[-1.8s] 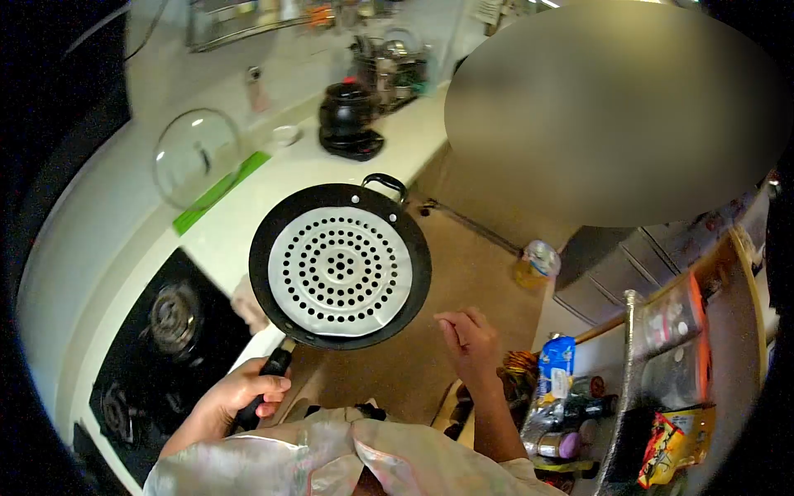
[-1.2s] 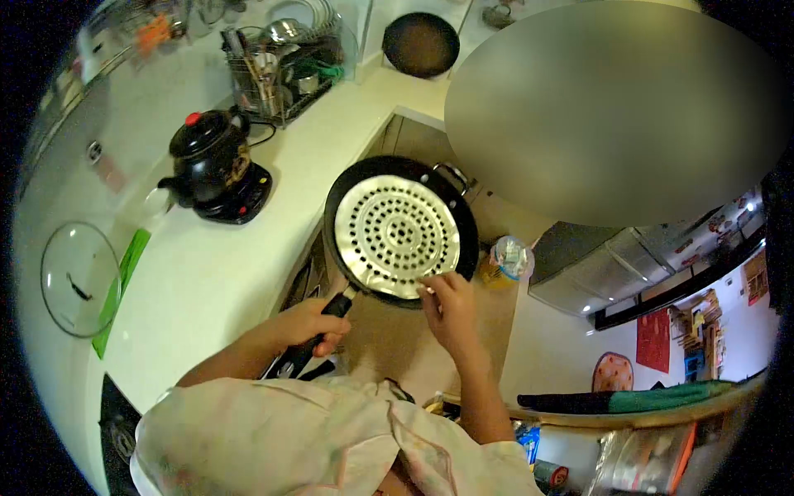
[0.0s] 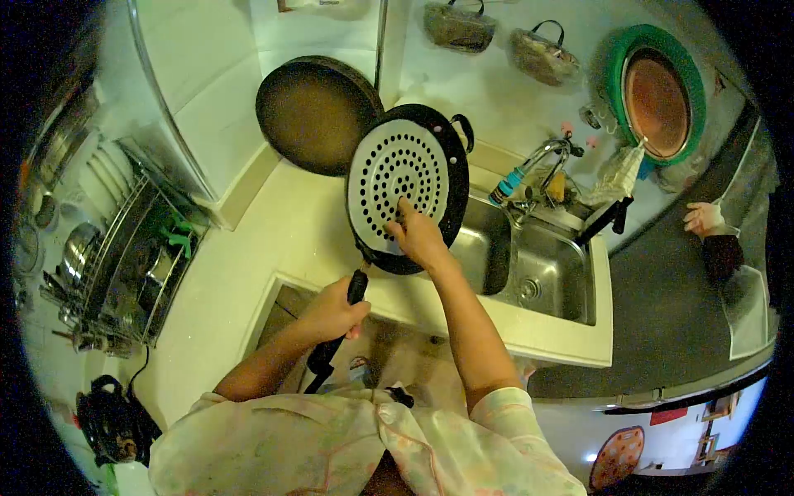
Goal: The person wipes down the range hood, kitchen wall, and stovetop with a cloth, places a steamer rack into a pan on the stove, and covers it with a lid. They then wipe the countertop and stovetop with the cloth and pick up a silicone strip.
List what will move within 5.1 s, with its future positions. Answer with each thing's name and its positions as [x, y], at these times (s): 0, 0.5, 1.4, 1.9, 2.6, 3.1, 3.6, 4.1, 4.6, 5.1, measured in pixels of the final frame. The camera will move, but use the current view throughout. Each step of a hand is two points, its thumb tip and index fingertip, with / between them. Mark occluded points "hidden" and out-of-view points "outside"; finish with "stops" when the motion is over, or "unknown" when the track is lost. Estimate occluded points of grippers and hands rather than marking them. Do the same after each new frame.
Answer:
black wok with perforated steamer plate: [407, 188] [421, 163] [413, 150] [408, 160] [400, 218] [373, 270] [320, 410] outside outside hidden
left hand: [369, 308]/[359, 303] [384, 267]/[375, 251] [387, 264]/[374, 251] [394, 274]/[382, 265] [410, 317]/[407, 317] [405, 382]/[404, 386] outside outside outside unknown
right hand: [390, 226]/[403, 207] [403, 201]/[423, 165] [406, 200]/[428, 153] [407, 211]/[424, 161] [498, 232]/[500, 229] [471, 253]/[477, 259] [387, 371]/[391, 372] [364, 457]/[364, 458] outside outside

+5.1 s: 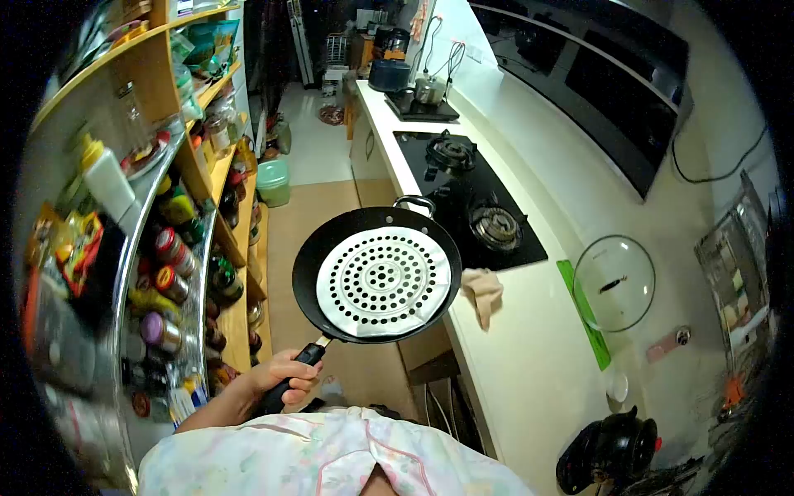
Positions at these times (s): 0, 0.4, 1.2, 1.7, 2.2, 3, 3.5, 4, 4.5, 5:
black wok with perforated steamer plate: [377, 275] [368, 192] [447, 134] [465, 143] [462, 149] [461, 143] stops
beige cleaning cloth: [483, 293] [483, 293] [483, 293] [483, 293] [483, 293] [483, 293] [547, 270] [497, 177] [538, 239] [547, 276]
left hand: [315, 370]/[314, 370] [309, 246]/[308, 248] [399, 123]/[397, 124] [416, 107]/[415, 109] [415, 103]/[417, 108] [415, 106]/[414, 106] [410, 173]/[411, 172] stops
right hand: [396, 404]/[393, 404] [369, 339]/[366, 339] [411, 259]/[409, 260] [380, 251]/[379, 252] [352, 246]/[352, 247] [463, 269]/[479, 280] [556, 265]/[553, 273] [487, 187]/[491, 183] [536, 243]/[539, 241] [550, 272]/[554, 273]

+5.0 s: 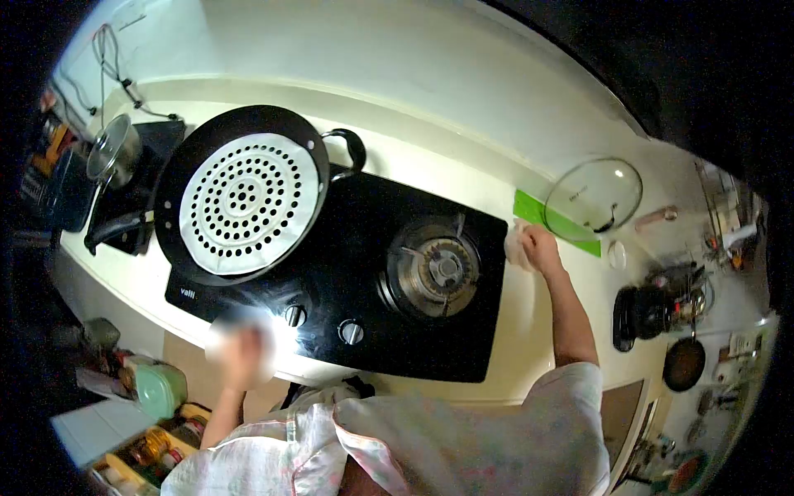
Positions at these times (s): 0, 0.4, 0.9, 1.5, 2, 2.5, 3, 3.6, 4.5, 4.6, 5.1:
beige cleaning cloth: [517, 244] [355, 140] [476, 177] [507, 198] [513, 165] [370, 96] [520, 143] [381, 49] [538, 97] [574, 101] [521, 165]
right hand: [518, 237]/[521, 232] [336, 165]/[334, 149] [467, 200]/[471, 181] [499, 210]/[497, 196] [521, 153]/[524, 156] [360, 106]/[358, 96] [531, 137]/[538, 128] [369, 69]/[352, 45] [523, 104]/[539, 85] [551, 110]/[569, 94] [515, 178]/[515, 157]

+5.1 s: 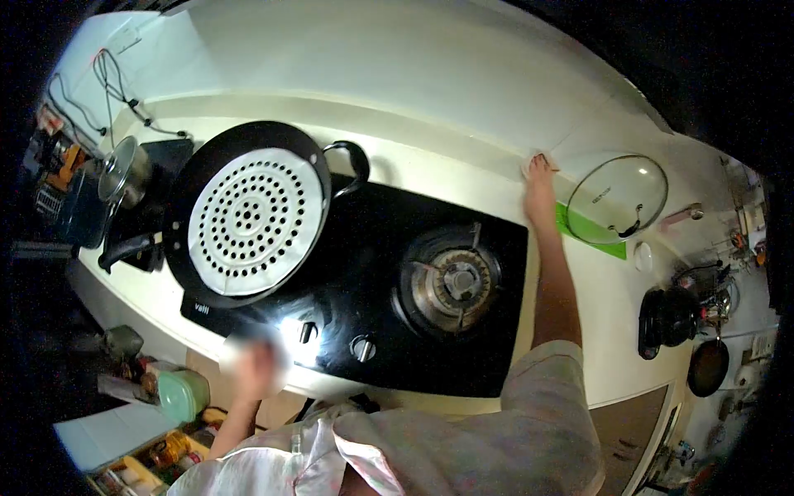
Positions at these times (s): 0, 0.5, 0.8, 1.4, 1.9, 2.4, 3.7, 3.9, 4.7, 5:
beige cleaning cloth: [540, 166] [366, 176] [464, 169] [408, 132] [475, 148] [497, 156] [487, 179] [511, 204] [363, 221] [366, 301]
left hand: [270, 349]/[269, 344] [270, 350]/[268, 349] [269, 348]/[267, 346] [268, 348]/[266, 348] [268, 348]/[266, 347] [277, 361]/[269, 346] [273, 355]/[271, 342] [263, 348]/[268, 349] [267, 349]/[265, 348] [217, 337]/[218, 335]
right hand: [534, 181]/[533, 158] [354, 192]/[360, 188] [467, 190]/[456, 179] [409, 154]/[402, 147] [495, 165]/[482, 147] [508, 159]/[511, 151] [491, 192]/[482, 177] [510, 215]/[506, 198] [362, 250]/[358, 223] [356, 321]/[359, 300]

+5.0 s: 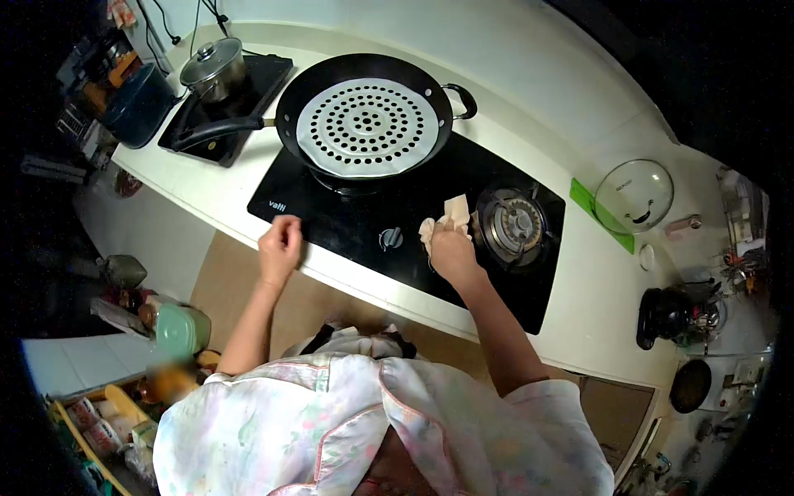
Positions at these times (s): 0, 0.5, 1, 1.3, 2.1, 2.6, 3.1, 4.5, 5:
beige cleaning cloth: [447, 222] [466, 138] [416, 202] [383, 196] [384, 197] [349, 224] [306, 223] [405, 266] [390, 262]
left hand: [301, 227]/[302, 225] [292, 219]/[290, 218] [292, 220]/[290, 218] [291, 220]/[290, 220] [251, 210]/[252, 205] [250, 209]/[251, 203] [245, 206]/[246, 199] [249, 211]/[250, 203] [250, 212]/[251, 205]
right hand: [435, 239]/[439, 222] [440, 150]/[455, 124] [409, 193]/[410, 185] [371, 212]/[372, 212] [368, 216]/[384, 194] [326, 236]/[329, 212] [277, 239]/[275, 211] [418, 247]/[422, 233] [396, 240]/[407, 233]

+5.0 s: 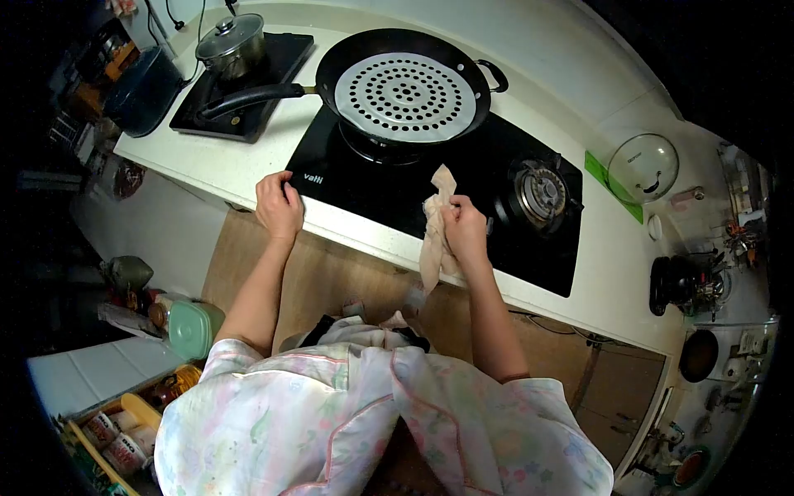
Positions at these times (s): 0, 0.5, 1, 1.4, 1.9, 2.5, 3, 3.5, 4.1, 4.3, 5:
beige cleaning cloth: [438, 228] [432, 229] [422, 235] [422, 230] [430, 221] [449, 180] [446, 200] [477, 257] [472, 217] [488, 227] [475, 223]
right hand: [444, 206]/[452, 199] [433, 205]/[450, 197] [435, 197]/[448, 190] [436, 190]/[445, 188] [450, 183]/[454, 186] [452, 175]/[470, 157] [450, 222]/[459, 201] [501, 269]/[502, 248] [491, 235]/[492, 226] [511, 239]/[510, 231] [486, 214]/[497, 217]

